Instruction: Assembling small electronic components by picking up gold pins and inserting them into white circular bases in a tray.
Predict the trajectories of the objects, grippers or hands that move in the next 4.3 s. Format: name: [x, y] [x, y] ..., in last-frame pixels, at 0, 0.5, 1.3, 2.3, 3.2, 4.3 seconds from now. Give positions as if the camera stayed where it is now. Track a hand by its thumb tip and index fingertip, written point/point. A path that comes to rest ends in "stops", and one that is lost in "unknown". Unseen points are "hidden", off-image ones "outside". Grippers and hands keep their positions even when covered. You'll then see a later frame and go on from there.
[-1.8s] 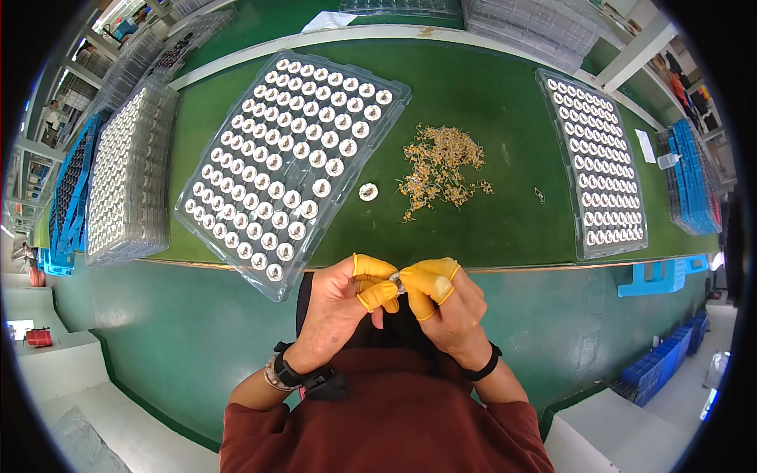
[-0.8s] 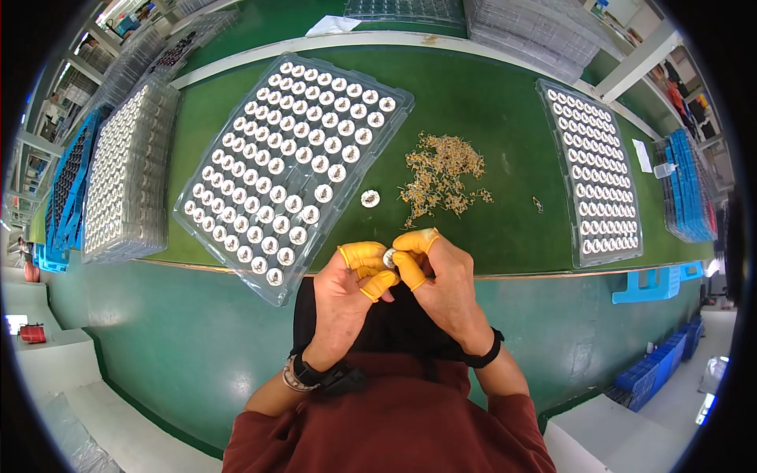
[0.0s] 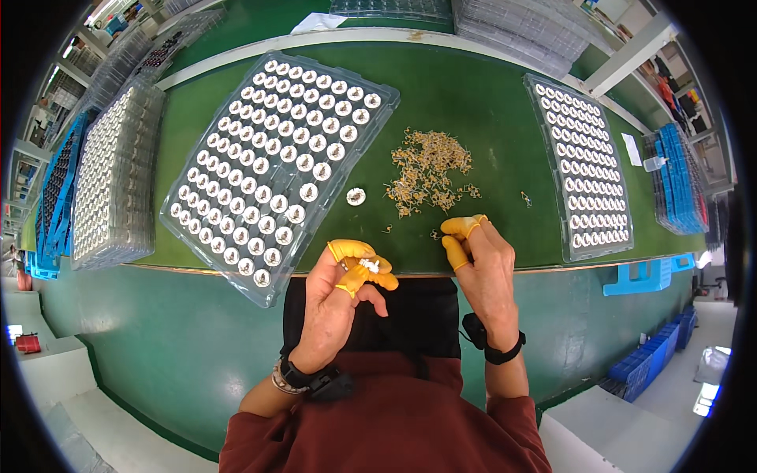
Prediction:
white circular base: [369, 265] [381, 273] [385, 279] [405, 291] [399, 292] [404, 297]
left hand: [361, 264]/[371, 251] [375, 273]/[384, 258] [384, 282]/[391, 262] [404, 296]/[400, 284] [399, 299]/[399, 287] [400, 304]/[400, 287]
right hand: [450, 239]/[452, 229] [439, 240]/[445, 232] [433, 244]/[440, 233] [422, 278]/[427, 267] [411, 297]/[408, 283] [407, 300]/[417, 280]

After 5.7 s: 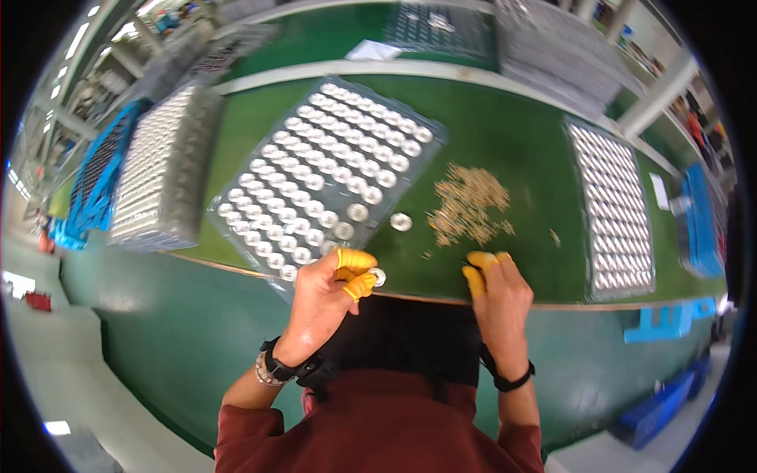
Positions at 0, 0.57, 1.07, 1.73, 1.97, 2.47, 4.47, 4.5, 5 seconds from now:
white circular base: [375, 277] [325, 193] stops
white circular base: [357, 213] [357, 213] [357, 213] [357, 213] [358, 213] [351, 233] [427, 312] [427, 313] [401, 293]
left hand: [372, 275]/[369, 263] [321, 190]/[314, 182] [319, 189]/[314, 183] [351, 202]/[352, 193] [348, 215]/[348, 201] [345, 234]/[343, 222] [423, 321]/[424, 305] [424, 322]/[425, 305] [398, 296]/[403, 281]
right hand: [469, 274]/[476, 265] [471, 273]/[477, 270] [473, 283]/[481, 277] [465, 280]/[473, 272] [468, 274]/[477, 267] [468, 273]/[478, 264] [428, 315]/[439, 306] [428, 314]/[440, 305] [433, 260]/[441, 253]

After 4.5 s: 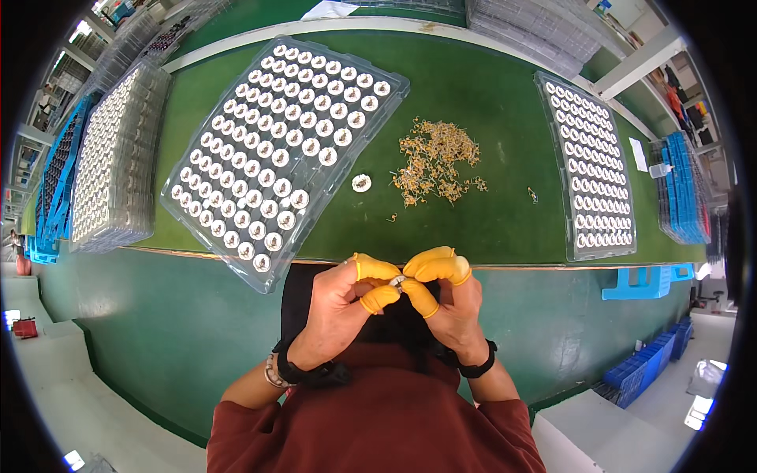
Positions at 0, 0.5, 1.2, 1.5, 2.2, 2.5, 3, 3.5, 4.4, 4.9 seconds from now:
white circular base: [397, 281] [367, 262] [383, 273] [387, 277] [384, 276] [389, 279] [324, 227] [296, 171] stops
white circular base: [299, 199] [299, 199] [299, 199] [299, 199] [299, 199] [299, 199] [299, 199] [299, 199] [303, 203] [319, 238]
left hand: [395, 292]/[395, 273] [365, 265]/[369, 248] [384, 276]/[383, 258] [385, 283]/[383, 264] [384, 285]/[386, 265] [389, 290]/[388, 273] [319, 228]/[321, 220] [292, 169]/[285, 162] [291, 207]/[289, 195] [313, 244]/[311, 229]
right hand: [399, 283]/[412, 273] [400, 223]/[408, 215] [398, 273]/[398, 262] [400, 273]/[402, 261] [397, 276]/[399, 272] [393, 281]/[401, 270] [419, 259]/[426, 241] [434, 239]/[440, 225] [421, 217]/[425, 206] [465, 231]/[467, 218]

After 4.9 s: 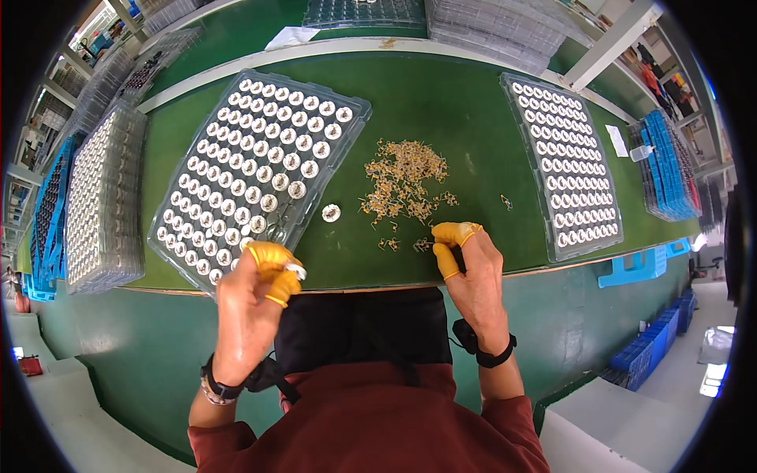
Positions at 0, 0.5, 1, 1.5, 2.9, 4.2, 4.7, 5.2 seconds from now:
white circular base: [295, 271] [356, 296] [385, 301] [392, 304] [369, 284] [385, 301] stops
small gold pin: hidden hidden [429, 255] [398, 293] hidden hidden hidden hidden
left hand: [291, 275]/[288, 261] [353, 298]/[355, 284] [384, 305]/[383, 290] [391, 310]/[388, 297] [368, 289]/[366, 264] [385, 305]/[382, 291] stops
right hand: [441, 246]/[441, 234] [436, 248]/[439, 235] [437, 262]/[441, 251] [407, 297]/[406, 285] [435, 234]/[444, 225] [401, 298]/[404, 290] stops

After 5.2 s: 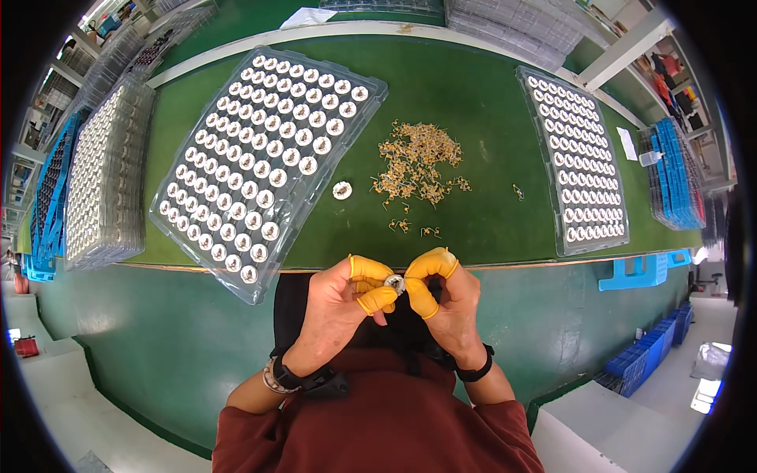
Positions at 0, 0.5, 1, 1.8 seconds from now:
white circular base: [395, 284] [395, 286] [385, 285] [289, 213]
left hand: [393, 291]/[390, 275] [394, 295]/[392, 279] [380, 286]/[380, 276] [279, 212]/[273, 204]
right hand: [407, 280]/[414, 275] [400, 288]/[410, 279] [404, 285]/[414, 268] [452, 242]/[457, 233]

